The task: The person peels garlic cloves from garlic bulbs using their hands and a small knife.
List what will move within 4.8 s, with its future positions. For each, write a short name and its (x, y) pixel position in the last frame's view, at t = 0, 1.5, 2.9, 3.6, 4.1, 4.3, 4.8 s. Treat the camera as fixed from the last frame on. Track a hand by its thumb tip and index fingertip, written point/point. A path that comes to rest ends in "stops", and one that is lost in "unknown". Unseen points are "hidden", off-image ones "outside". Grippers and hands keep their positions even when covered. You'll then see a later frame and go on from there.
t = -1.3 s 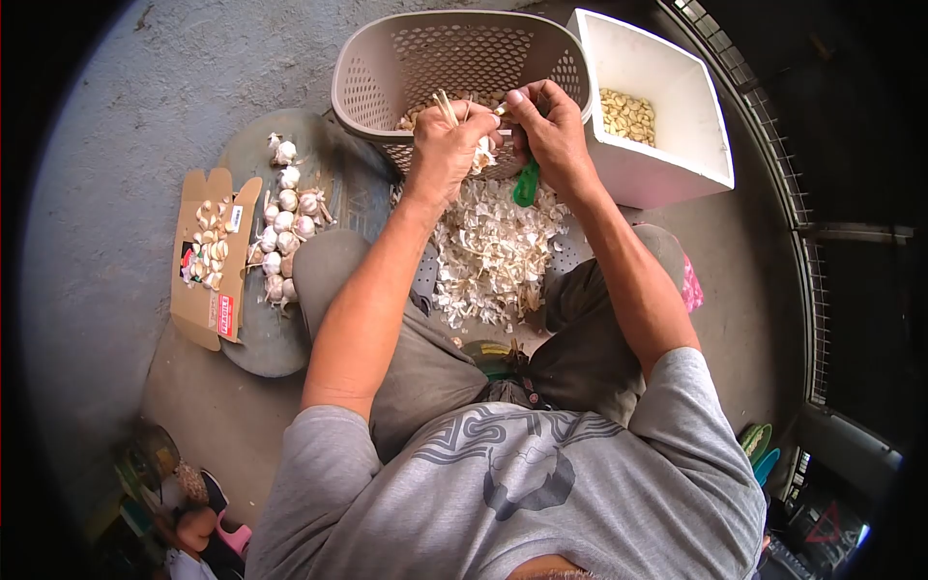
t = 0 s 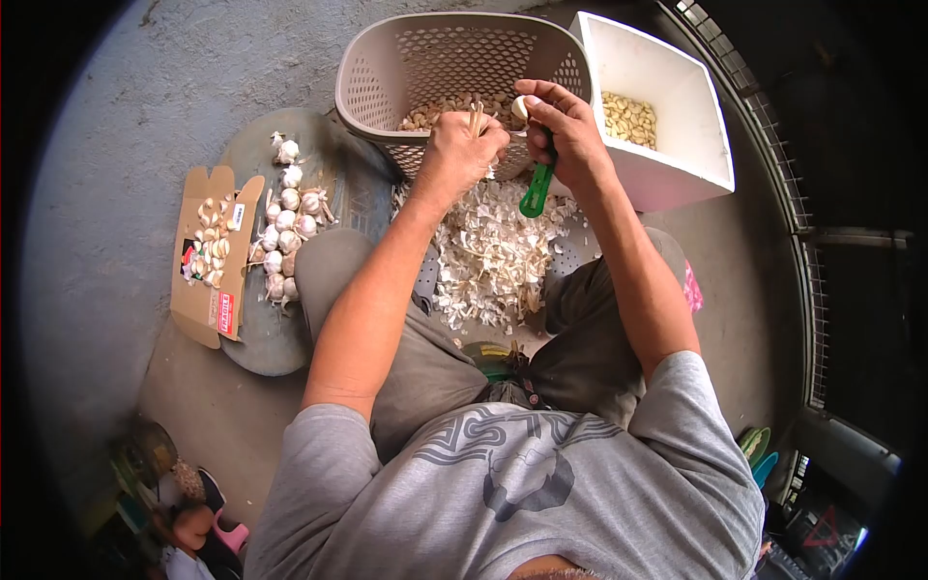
green utility knife: (541, 177) (527, 199) (565, 201) (554, 204) (542, 201) (544, 198) (562, 190)
left hand: (503, 135)/(504, 148) (491, 119)/(493, 135) (486, 88)/(485, 99) (450, 79)/(463, 97) (463, 82)/(483, 104) (471, 85)/(496, 116) (520, 120)/(511, 133)
right hand: (528, 97)/(523, 97) (509, 110)/(508, 123) (479, 157)/(485, 129) (491, 148)/(496, 144) (485, 127)/(493, 128) (495, 116)/(498, 115) (517, 117)/(517, 116)

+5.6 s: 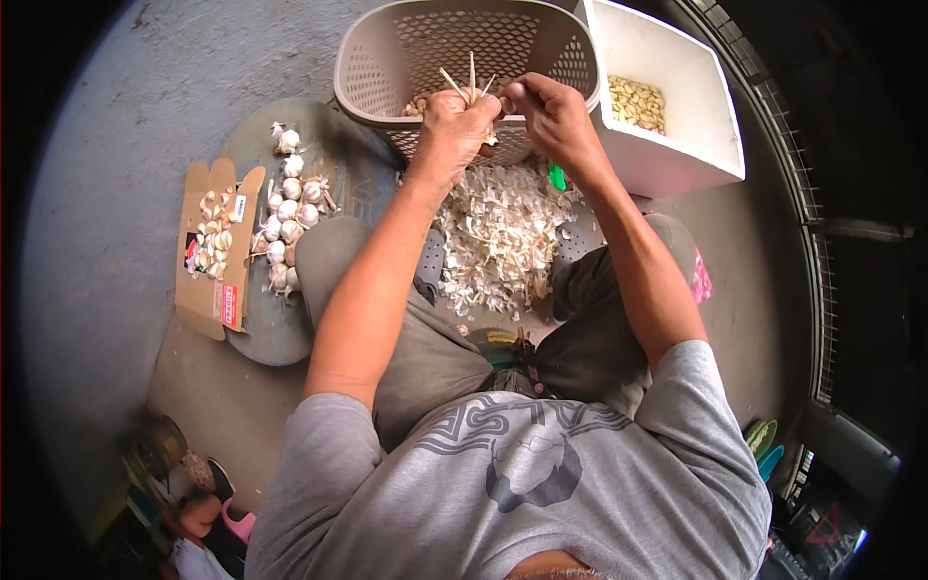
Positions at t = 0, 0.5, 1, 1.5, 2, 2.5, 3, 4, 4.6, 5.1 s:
green utility knife: (557, 174) (567, 159) (582, 170) (585, 183) (586, 171) (587, 159) (588, 145) (541, 186) (548, 179) (555, 184)
bunch of garlic bulbs with stems: (483, 123) (479, 125) (489, 116) (468, 102) (483, 111) (486, 114) (476, 111) (475, 97) (484, 91) (488, 104)
left hand: (497, 101)/(497, 118) (495, 104)/(496, 120) (495, 78)/(504, 109) (453, 55)/(476, 88) (474, 60)/(496, 83) (472, 66)/(489, 94) (479, 75)/(486, 100) (475, 78)/(486, 80) (459, 57)/(489, 68) (482, 74)/(491, 87)
right hand: (509, 91)/(507, 93) (559, 72)/(543, 71) (533, 89)/(527, 78) (514, 131)/(513, 127) (497, 124)/(502, 112) (502, 135)/(508, 131) (503, 144)/(494, 131) (481, 91)/(495, 114) (494, 91)/(492, 90) (475, 123)/(489, 94)

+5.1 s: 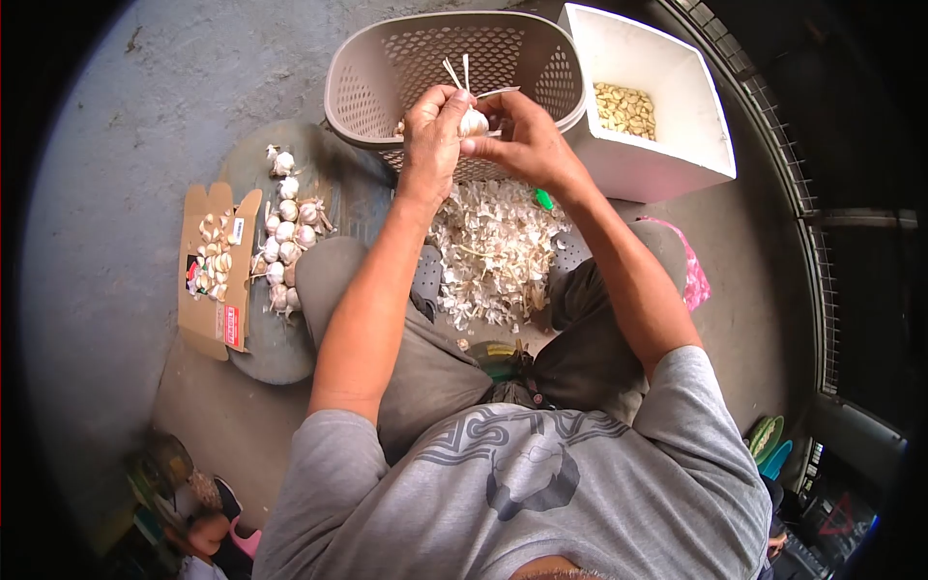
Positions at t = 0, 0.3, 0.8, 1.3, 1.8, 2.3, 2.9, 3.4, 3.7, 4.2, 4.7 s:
green utility knife: (542, 197) (525, 178) (525, 173) (553, 120) (556, 127) (573, 141) (574, 150) (566, 135) (511, 86) (488, 92) (466, 76)
bunch of garlic bulbs with stems: (473, 122) (489, 99) (504, 109) (530, 135) (552, 160) (572, 183) (565, 191) (559, 182) (523, 142) (500, 130) (479, 125)
left hand: (465, 92)/(475, 105) (496, 116)/(509, 119) (497, 123)/(499, 126) (533, 142)/(532, 150) (547, 175)/(552, 183) (559, 186)/(559, 185) (559, 186)/(554, 193) (560, 173)/(555, 180) (528, 124)/(532, 127) (499, 102)/(506, 109) (476, 91)/(488, 100)
right hand: (461, 142)/(474, 112) (500, 92)/(496, 87) (504, 94)/(503, 95) (567, 61)/(529, 74) (529, 50)/(544, 27) (352, 48)/(313, 110) (296, 361)/(280, 347) (328, 469)/(297, 399) (493, 106)/(484, 82) (512, 89)/(503, 95) (504, 188)/(503, 175)

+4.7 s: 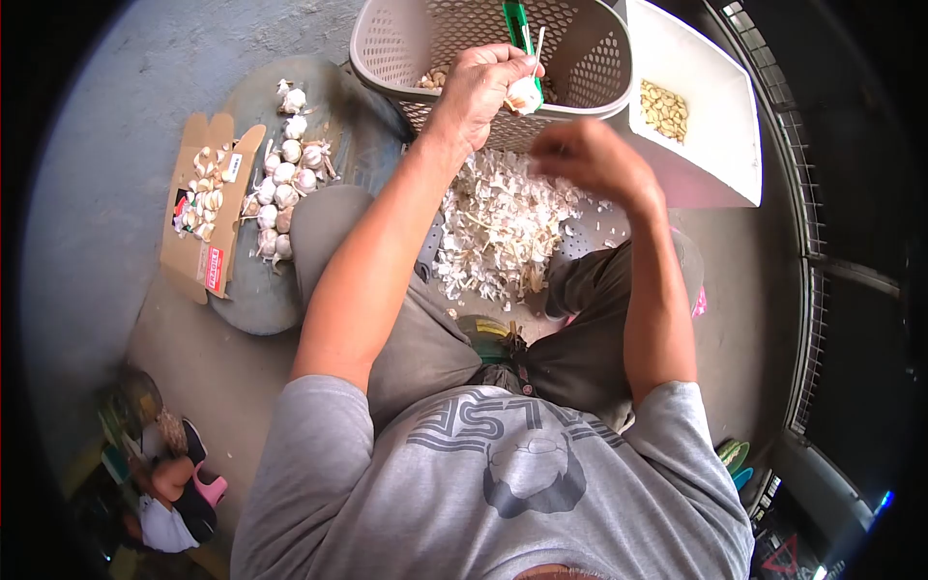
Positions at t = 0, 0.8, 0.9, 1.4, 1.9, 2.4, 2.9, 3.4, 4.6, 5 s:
green utility knife: (521, 38) (468, 64) (479, 68) (466, 34) (479, 23) (487, 35) (486, 38) (480, 35) (537, 82) (540, 98)
bunch of garlic bulbs with stems: (523, 93) (499, 89) (496, 92) (476, 66) (511, 75) (528, 75) (522, 77) (494, 72) (525, 123) (517, 123)
left hand: (529, 57)/(539, 68) (501, 70)/(509, 80) (487, 59)/(495, 69) (462, 25)/(480, 36) (503, 37)/(519, 47) (520, 49)/(531, 67) (507, 50)/(520, 76) (472, 40)/(497, 56) (538, 67)/(553, 85) (522, 68)/(542, 83)
right hand: (537, 166)/(537, 151) (494, 114)/(495, 110) (484, 138)/(481, 135) (462, 226)/(460, 221) (509, 80)/(516, 77) (523, 74)/(536, 75) (515, 81)/(539, 87) (492, 90)/(510, 74) (548, 77)/(551, 68) (545, 87)/(537, 75)

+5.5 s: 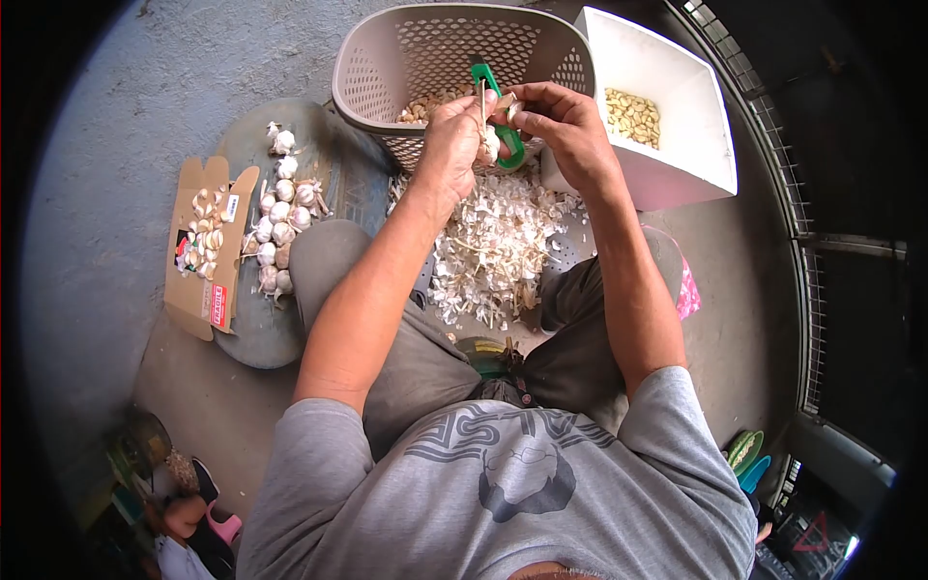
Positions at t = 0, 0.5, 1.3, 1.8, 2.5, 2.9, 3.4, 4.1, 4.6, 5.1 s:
green utility knife: (497, 113) (504, 104) (516, 112) (517, 114) (501, 105) (528, 87) (527, 117) (522, 143) (536, 145) (538, 147)
bunch of garlic bulbs with stems: (489, 144) (503, 153) (503, 152) (500, 152) (481, 139) (481, 140) (481, 109) (479, 95) (488, 92) (487, 93)
left hand: (491, 90)/(511, 103) (515, 106)/(518, 123) (515, 102)/(522, 119) (519, 105)/(526, 121) (484, 76)/(499, 116) (481, 73)/(498, 111) (464, 91)/(472, 81) (464, 77)/(468, 75) (480, 75)/(487, 72) (477, 74)/(490, 75)
right hand: (519, 111)/(509, 93) (519, 117)/(513, 94) (531, 102)/(529, 97) (523, 106)/(519, 101) (532, 74)/(531, 58) (534, 77)/(524, 82) (515, 98)/(514, 93) (506, 131)/(502, 111) (518, 128)/(516, 112) (518, 131)/(517, 120)

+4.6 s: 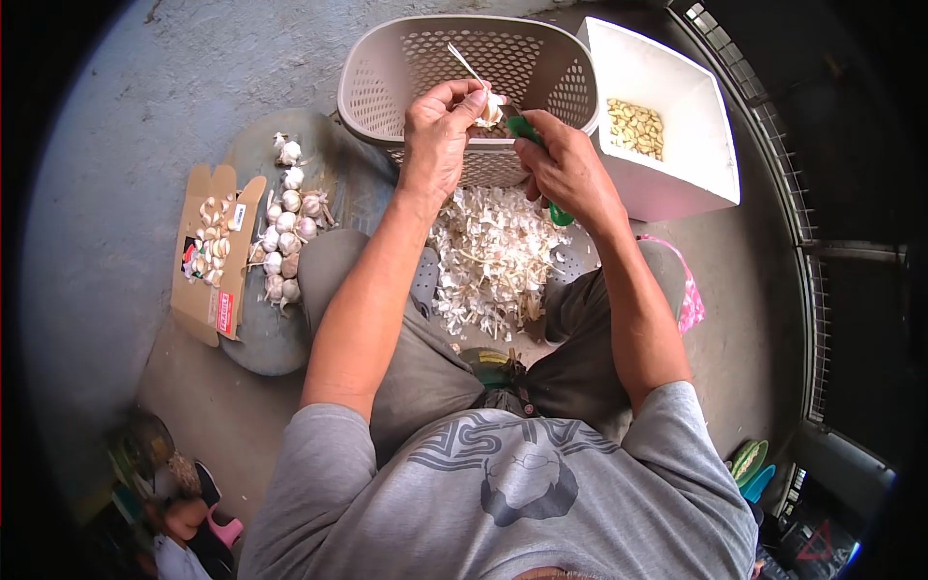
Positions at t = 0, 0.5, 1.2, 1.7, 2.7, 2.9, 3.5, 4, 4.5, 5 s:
green utility knife: (538, 159) (540, 161) (544, 137) (541, 134) (533, 146) (529, 154) (549, 139) (527, 129) (502, 125) (578, 141)
bunch of garlic bulbs with stems: (490, 107) (490, 108) (496, 131) (495, 128) (492, 120) (484, 113) (513, 122) (493, 129) (484, 139) (546, 129)
left hand: (482, 90)/(489, 87) (479, 89)/(492, 90) (491, 104)/(500, 110) (487, 105)/(503, 107) (485, 99)/(497, 98) (476, 97)/(488, 97) (515, 115)/(499, 108) (487, 116)/(505, 115) (476, 130)/(487, 131) (542, 170)/(551, 151)
right hand: (519, 143)/(518, 126) (520, 147)/(518, 135) (510, 122)/(512, 125) (512, 121)/(516, 125) (502, 126)/(509, 134) (498, 143)/(504, 139) (522, 100)/(525, 118) (483, 110)/(521, 117) (482, 137)/(502, 130) (550, 106)/(543, 118)

